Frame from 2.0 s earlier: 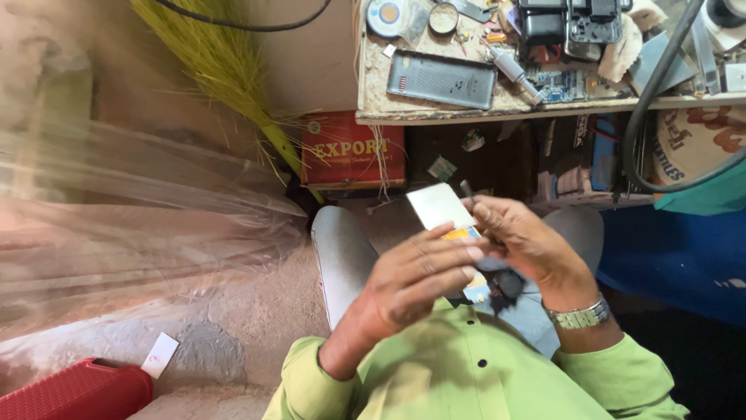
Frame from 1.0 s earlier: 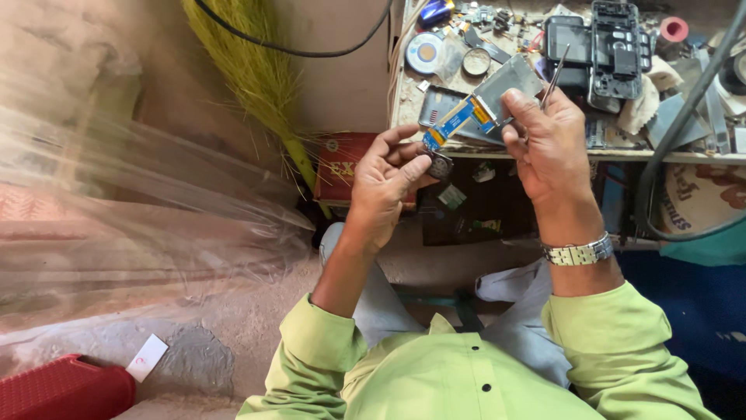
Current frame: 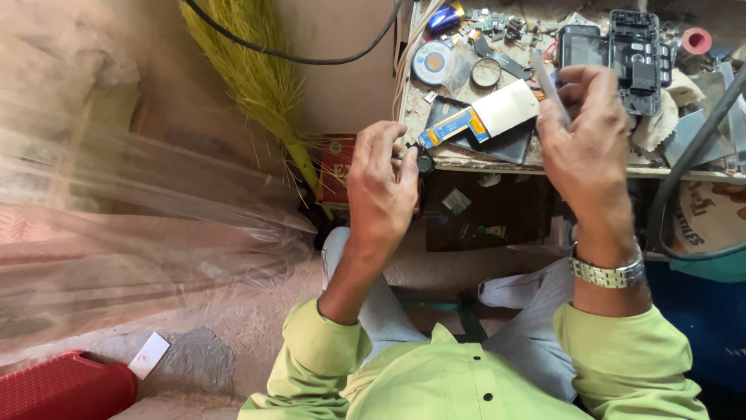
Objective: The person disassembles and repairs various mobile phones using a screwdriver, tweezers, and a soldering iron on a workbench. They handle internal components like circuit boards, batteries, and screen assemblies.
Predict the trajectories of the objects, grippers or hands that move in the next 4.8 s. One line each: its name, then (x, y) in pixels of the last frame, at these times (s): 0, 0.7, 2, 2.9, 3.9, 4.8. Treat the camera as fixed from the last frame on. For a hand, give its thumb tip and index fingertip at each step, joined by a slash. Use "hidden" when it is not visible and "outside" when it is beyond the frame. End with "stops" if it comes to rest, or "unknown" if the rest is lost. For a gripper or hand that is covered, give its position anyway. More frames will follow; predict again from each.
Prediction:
metal tweezers: (550, 91) (550, 84) (620, 70) (568, 53) (481, 165) (460, 150)
left hand: (414, 153)/(404, 130) (327, 198)/(317, 181) (481, 84)/(472, 61) (484, 96)/(477, 58) (427, 183)/(413, 138) (430, 177)/(418, 142)
right hand: (546, 105)/(566, 83) (549, 113)/(552, 109) (561, 85)/(565, 74) (516, 64)/(523, 58) (466, 169)/(468, 155) (453, 179)/(454, 170)

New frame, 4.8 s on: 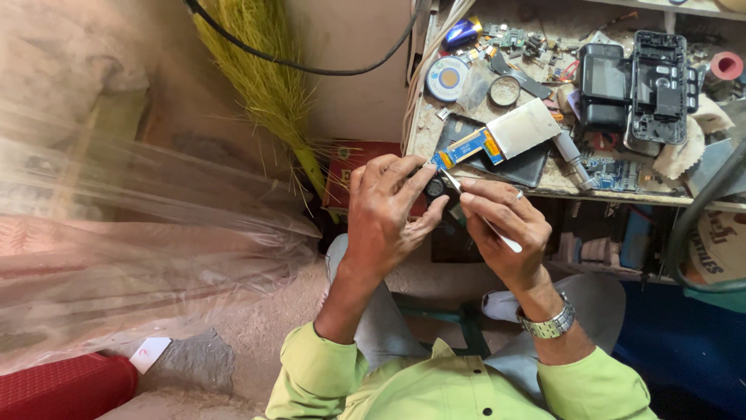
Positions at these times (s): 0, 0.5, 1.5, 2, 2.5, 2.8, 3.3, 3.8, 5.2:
blue phone circuit board with screen: (494, 140) (497, 138) (670, 137) (670, 137) (670, 137) (670, 137) (670, 137) (670, 137) (506, 123)
metal tweezers: (480, 213) (592, 182) (603, 129) stops
blue-handled soldering iron: hidden hidden hidden hidden hidden hidden hidden (571, 264) (530, 241)
small black speaker module: (435, 186) (433, 185) (657, 183) (657, 183) (657, 183) (657, 183) (657, 183) (657, 183) (450, 161)
left hand: (441, 198)/(431, 164) (441, 199)/(430, 161) outside outside outside outside outside (542, 268)/(541, 236) (436, 209)/(441, 158)
right hand: (466, 202)/(467, 195) (559, 168)/(562, 157) (645, 240)/(644, 239) unknown

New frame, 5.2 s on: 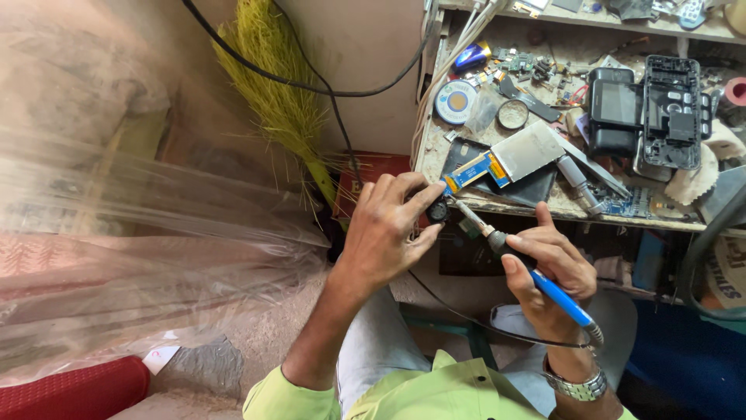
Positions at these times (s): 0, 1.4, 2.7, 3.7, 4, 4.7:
blue phone circuit board with screen: (499, 163) (499, 165) (498, 165) (505, 166) (509, 167) (427, 151)
blue-handled soldering iron: (525, 268) (525, 264) (528, 265) (680, 280) (637, 263) (548, 165)
small black speaker module: (437, 209) (430, 208) (427, 209) (482, 105) stops
left hand: (434, 232)/(440, 185) (423, 234)/(446, 183) (424, 235)/(442, 186) (478, 160)/(475, 129) (490, 194)/(486, 159) (398, 161)/(387, 124)
right hand: (506, 255)/(513, 238) (506, 250)/(510, 232) (511, 251)/(514, 235) (673, 293)/(683, 264) (598, 259)/(615, 243) (497, 200)/(537, 150)

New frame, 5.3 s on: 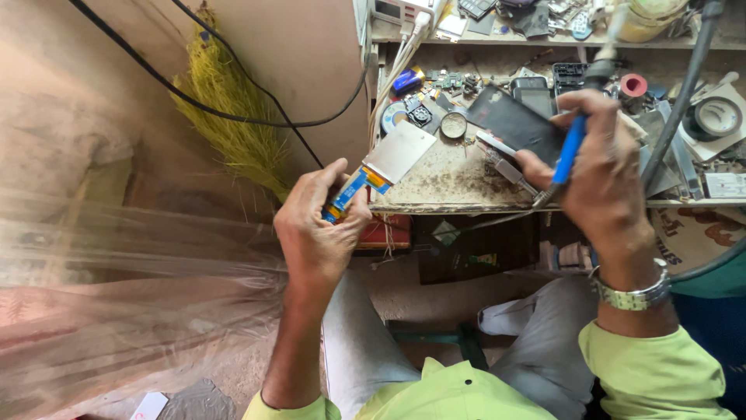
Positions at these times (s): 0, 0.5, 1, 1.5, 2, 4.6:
blue phone circuit board with screen: (379, 174) (440, 187) (433, 182) (446, 192) (451, 183) (474, 210)
blue-handled soldering iron: (583, 117) (632, 105) (514, 171) (494, 179) (545, 216) hidden
dark phone back cover: (516, 125) (574, 107) (585, 119) stops
left hand: (359, 188)/(340, 160) (426, 203)/(407, 175) (419, 204)/(424, 198) (437, 230)/(445, 218) (453, 244)/(451, 219) outside
right hand: (520, 157)/(574, 105) (565, 131)/(629, 90) (469, 201)/(502, 167) (466, 194)/(480, 175) (515, 220)/(530, 213) (527, 282)/(533, 267)

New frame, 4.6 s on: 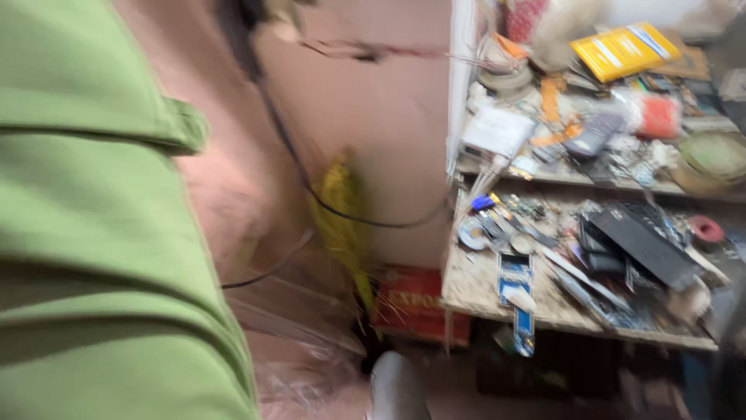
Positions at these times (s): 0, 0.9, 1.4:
metal tweezers: (583, 278) (577, 241) (565, 254)
left hand: outside (376, 227)/(380, 211) (494, 313)/(498, 284)
right hand: (601, 395)/(609, 380) (609, 270)/(619, 264) (609, 288)/(615, 282)

